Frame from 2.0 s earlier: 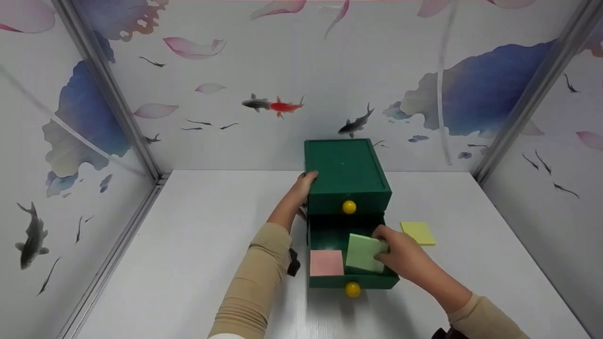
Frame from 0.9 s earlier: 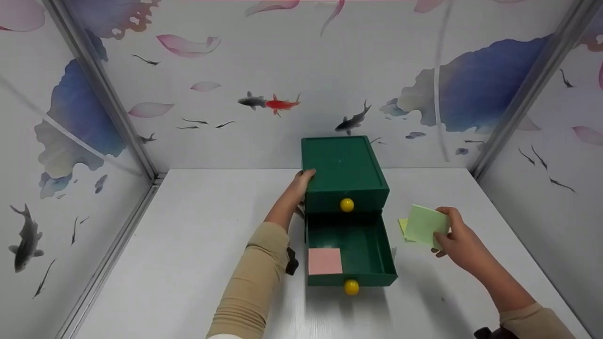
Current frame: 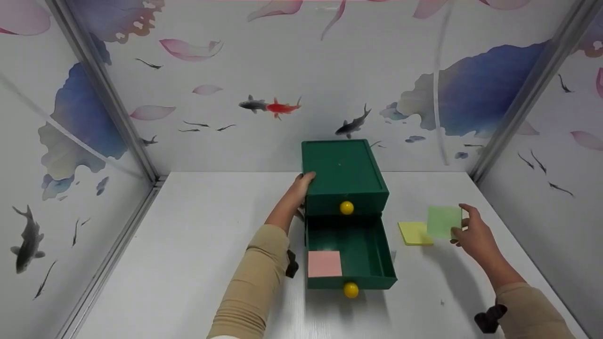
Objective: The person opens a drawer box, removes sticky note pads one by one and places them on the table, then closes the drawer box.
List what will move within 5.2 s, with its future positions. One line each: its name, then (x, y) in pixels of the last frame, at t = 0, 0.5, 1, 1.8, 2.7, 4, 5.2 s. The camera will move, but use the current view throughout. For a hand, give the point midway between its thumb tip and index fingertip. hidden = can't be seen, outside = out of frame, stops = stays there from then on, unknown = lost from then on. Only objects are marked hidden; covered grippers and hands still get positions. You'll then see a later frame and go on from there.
right hand: (459, 217) (465, 224) (467, 229) (460, 235) (457, 228) (399, 220) (344, 256)

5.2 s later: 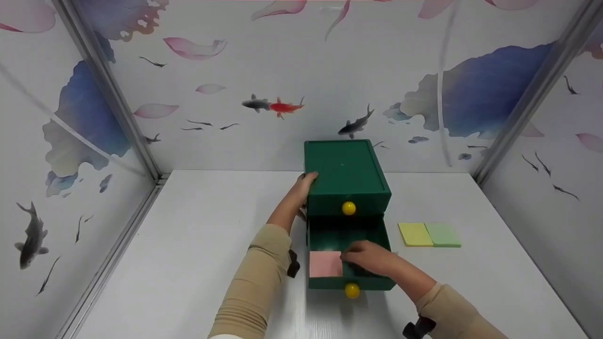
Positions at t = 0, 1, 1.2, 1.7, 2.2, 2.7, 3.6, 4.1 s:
pink sticky note pad: (326, 264) (327, 263) (327, 263) (339, 256) (367, 245) (392, 236) (435, 234) (447, 233)
right hand: (346, 256) (343, 260) (344, 261) (357, 247) (384, 233) (409, 223) (452, 227) (468, 229)

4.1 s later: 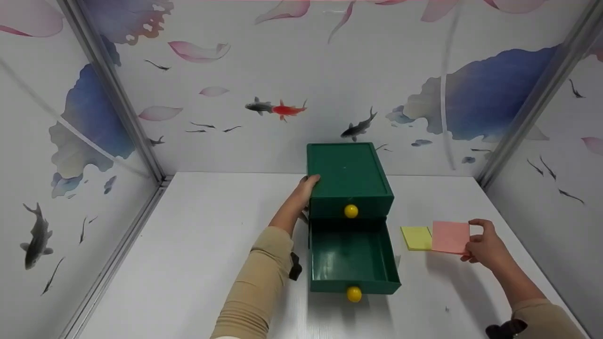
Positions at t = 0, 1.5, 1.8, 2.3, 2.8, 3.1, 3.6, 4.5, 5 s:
pink sticky note pad: (450, 237) (480, 235) (479, 237) (476, 237) stops
right hand: (472, 233) (499, 239) (498, 241) (498, 244) (491, 245) (493, 242) (481, 246) (427, 252) (399, 274)

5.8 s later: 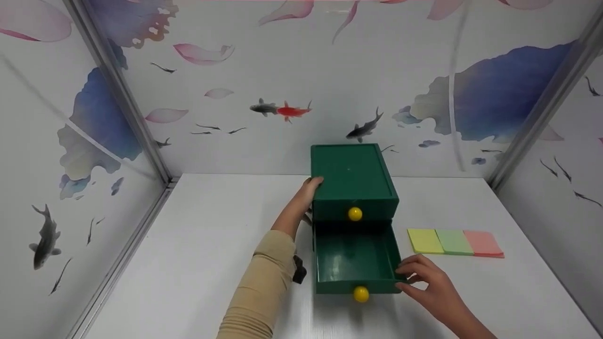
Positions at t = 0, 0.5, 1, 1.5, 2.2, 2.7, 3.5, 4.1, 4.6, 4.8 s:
green drawer with yellow knob: (358, 260) (356, 251) (356, 248) (354, 242) (353, 238) (352, 231) (353, 230) (352, 221) stops
left hand: (321, 178) (322, 179) (321, 178) (322, 178) (322, 178) (322, 178) (344, 184) (337, 192) (336, 186) (336, 186)
right hand: (398, 278) (399, 265) (399, 260) (395, 251) (391, 237) (390, 227) (388, 229) (363, 241) (348, 245) (348, 248)

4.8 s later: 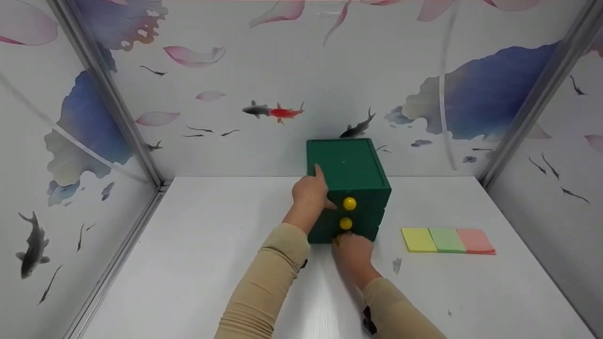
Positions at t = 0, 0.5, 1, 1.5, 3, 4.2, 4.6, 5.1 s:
green drawer with yellow knob: (342, 235) (343, 236) (343, 240) (343, 242) (346, 253) (348, 265) stops
right hand: (343, 248) (348, 251) (352, 259) (352, 262) (352, 282) (354, 306) (360, 310) (351, 299)

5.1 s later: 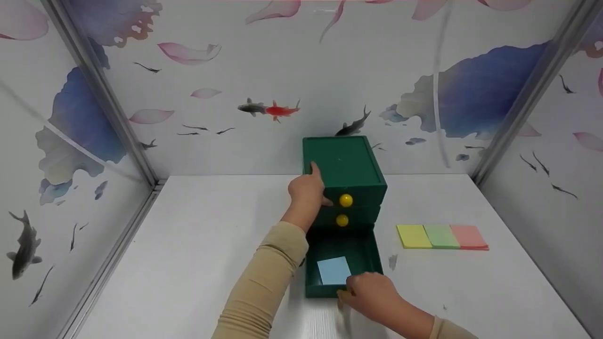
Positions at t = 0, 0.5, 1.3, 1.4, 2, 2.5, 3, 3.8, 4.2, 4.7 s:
blue sticky note pad: (334, 271) (334, 271) (333, 272) (333, 272) (332, 275) (331, 275) (331, 277) (347, 263) (367, 255) (387, 257)
right hand: (348, 296) (347, 258) (344, 265) (344, 267) (347, 268) (346, 265) (349, 274) (361, 252) (381, 245) (400, 247)

